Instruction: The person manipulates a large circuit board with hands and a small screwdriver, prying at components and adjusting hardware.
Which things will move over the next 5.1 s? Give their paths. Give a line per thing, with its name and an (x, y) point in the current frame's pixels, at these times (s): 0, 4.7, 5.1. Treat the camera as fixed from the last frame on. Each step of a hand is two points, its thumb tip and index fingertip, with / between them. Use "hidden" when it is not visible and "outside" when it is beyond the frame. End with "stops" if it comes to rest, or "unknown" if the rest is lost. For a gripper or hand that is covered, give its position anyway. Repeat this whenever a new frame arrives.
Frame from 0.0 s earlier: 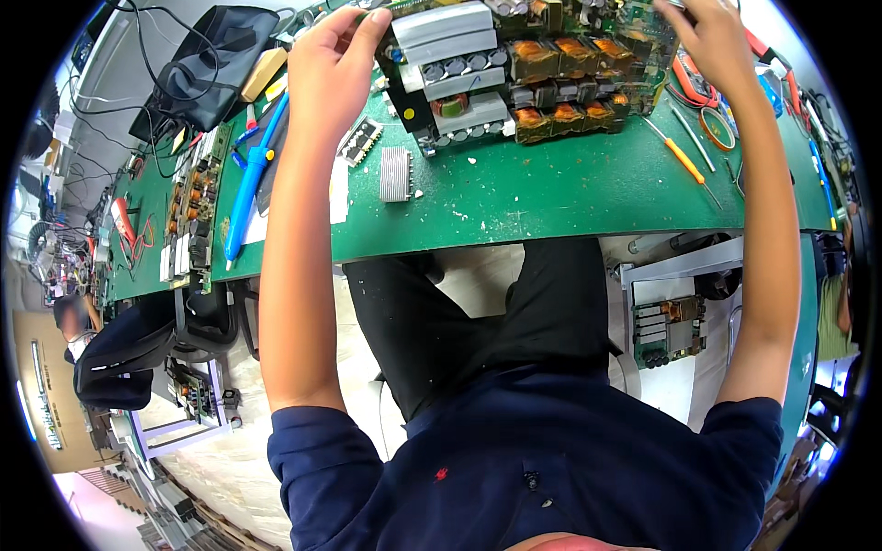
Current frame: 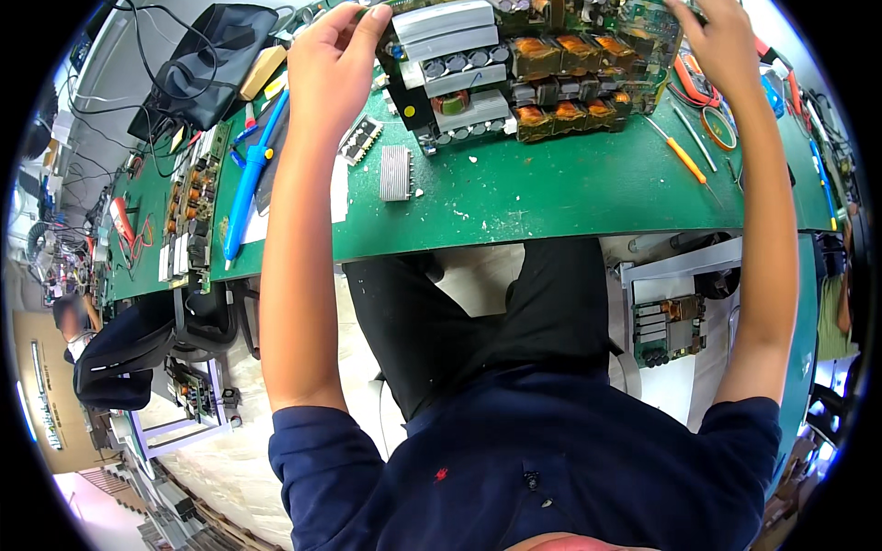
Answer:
large circuit board with heatsinks: (526, 63) hidden (479, 91)
orange-handled double-ended screwdriver: (685, 160) (503, 219) (463, 225)
right hand: (661, 10)/outside (506, 249)/(499, 199) (452, 263)/(470, 200)

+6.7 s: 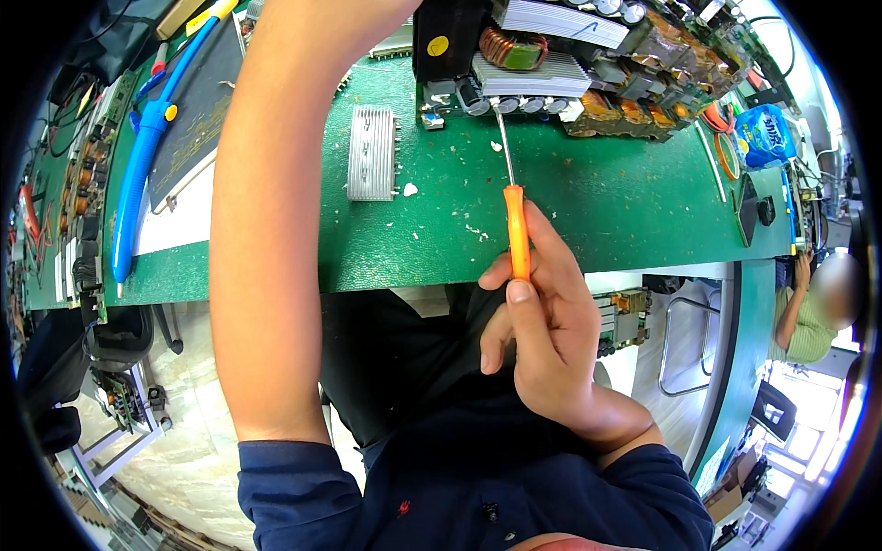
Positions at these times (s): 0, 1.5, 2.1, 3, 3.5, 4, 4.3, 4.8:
orange-handled double-ended screwdriver: (518, 236) (475, 240) (511, 236) (460, 234) (501, 233) (487, 238) (451, 238) (480, 208)
right hand: (517, 286)/(522, 205) (457, 298)/(491, 189) (505, 290)/(511, 183) (428, 291)/(486, 177) (491, 274)/(504, 178) (476, 276)/(496, 176) (433, 255)/(475, 167) (474, 213)/(482, 147)

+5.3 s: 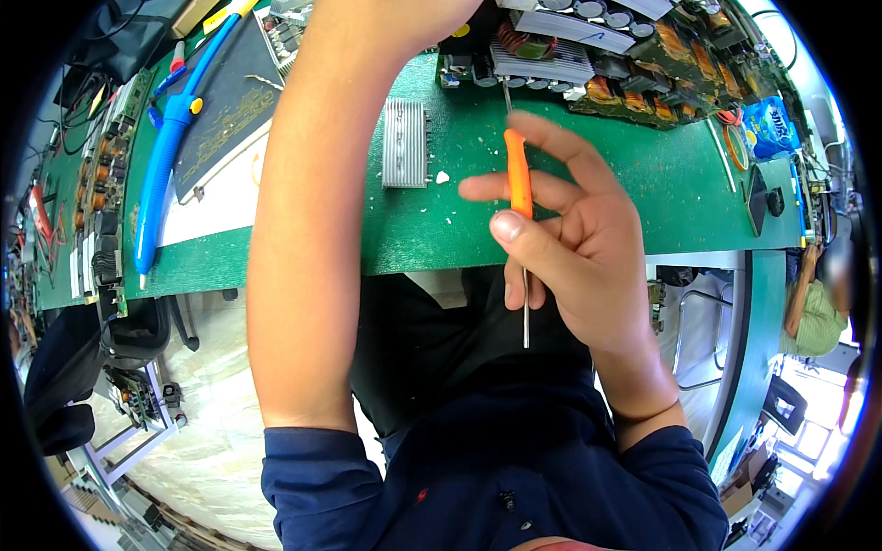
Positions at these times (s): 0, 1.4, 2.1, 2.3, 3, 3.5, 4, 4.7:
large circuit board with heatsinks: (609, 44) (618, 18) (626, 19) (624, 23) (619, 27) stops
orange-handled double-ended screwdriver: (520, 186) (567, 136) (614, 122) (607, 135) (588, 200) (622, 173) (584, 105) (548, 103)
right hand: (503, 218)/(510, 128) (533, 123)/(521, 93) (577, 117)/(563, 86) (576, 131)/(560, 99) (567, 185)/(559, 146) (584, 172)/(584, 135) (557, 106)/(544, 82) (524, 103)/(519, 77)

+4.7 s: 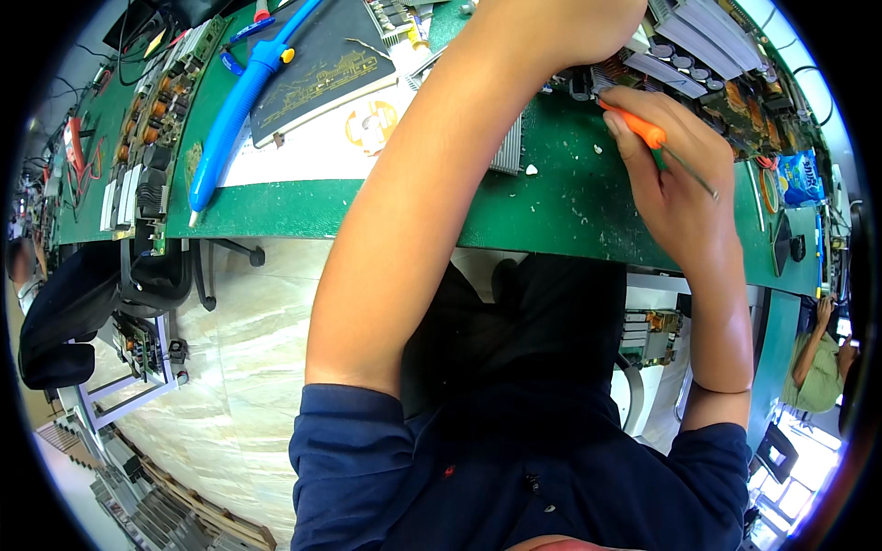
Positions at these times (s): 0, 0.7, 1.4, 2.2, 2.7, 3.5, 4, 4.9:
large circuit board with heatsinks: (696, 77) (694, 75) (696, 75) (695, 71) (694, 70) (681, 69) (678, 66) (689, 78)
orange-handled double-ended screwdriver: (634, 124) (655, 124) (662, 123) (744, 224) (628, 155) (597, 128) (711, 222) (638, 212)
right hand: (614, 120)/(615, 97) (637, 116)/(630, 99) (649, 115)/(634, 97) (739, 240)/(729, 181) (613, 153)/(607, 108) (591, 107)/(577, 78) (666, 212)/(685, 140) (634, 247)/(619, 197)

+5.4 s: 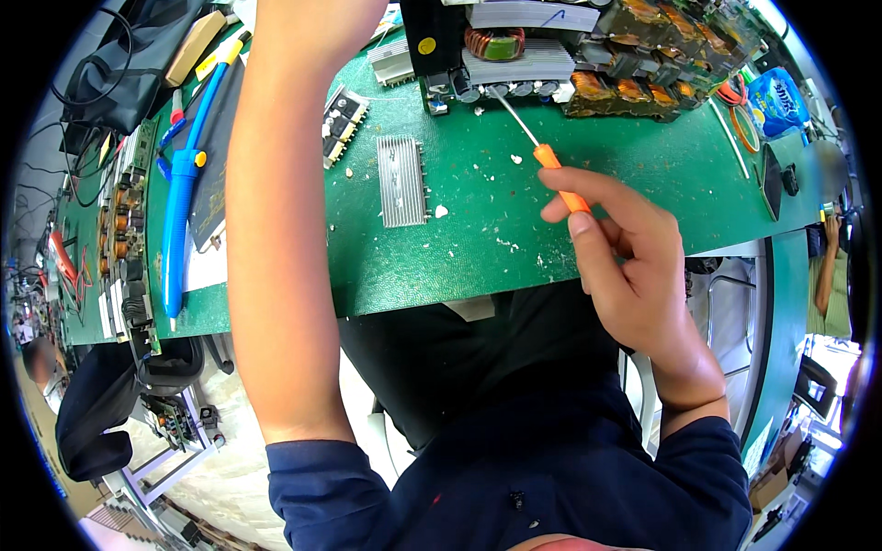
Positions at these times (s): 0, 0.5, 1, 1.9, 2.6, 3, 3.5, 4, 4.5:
large circuit board with heatsinks: (579, 39) (579, 43) (576, 37) (555, 26) (563, 29) (568, 30) (562, 33) (555, 35) (557, 40)
orange-handled double-ended screwdriver: (564, 183) (527, 202) (539, 147) (596, 72) (589, 42) (611, 58) (630, 188) (591, 179) (579, 158)
right hand: (576, 215)/(546, 179) (545, 209)/(516, 141) (583, 138)/(493, 90) (565, 56)/(530, 56) (553, 30)/(531, 48) (577, 42)/(545, 58) (596, 163)/(581, 137) (567, 171)/(551, 139) (564, 154)/(542, 118)

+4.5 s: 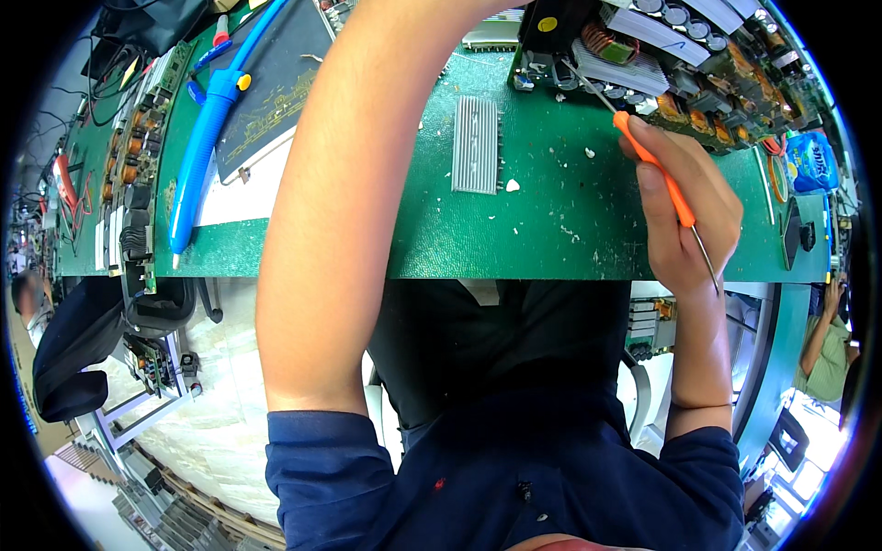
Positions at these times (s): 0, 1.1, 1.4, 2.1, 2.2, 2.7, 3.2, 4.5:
large circuit board with heatsinks: (670, 58) (675, 43) (671, 44) (674, 42) (674, 43) (674, 39) (680, 35) (672, 46)
orange-handled double-ended screwdriver: (657, 168) outside outside outside outside outside (644, 90) (669, 108)
right hand: (641, 160)/(633, 122) (572, 79)/outside (591, 49)/outside (573, 48)/outside (573, 45)/outside (560, 74)/outside (612, 137)/(592, 87) (691, 133)/(670, 96)

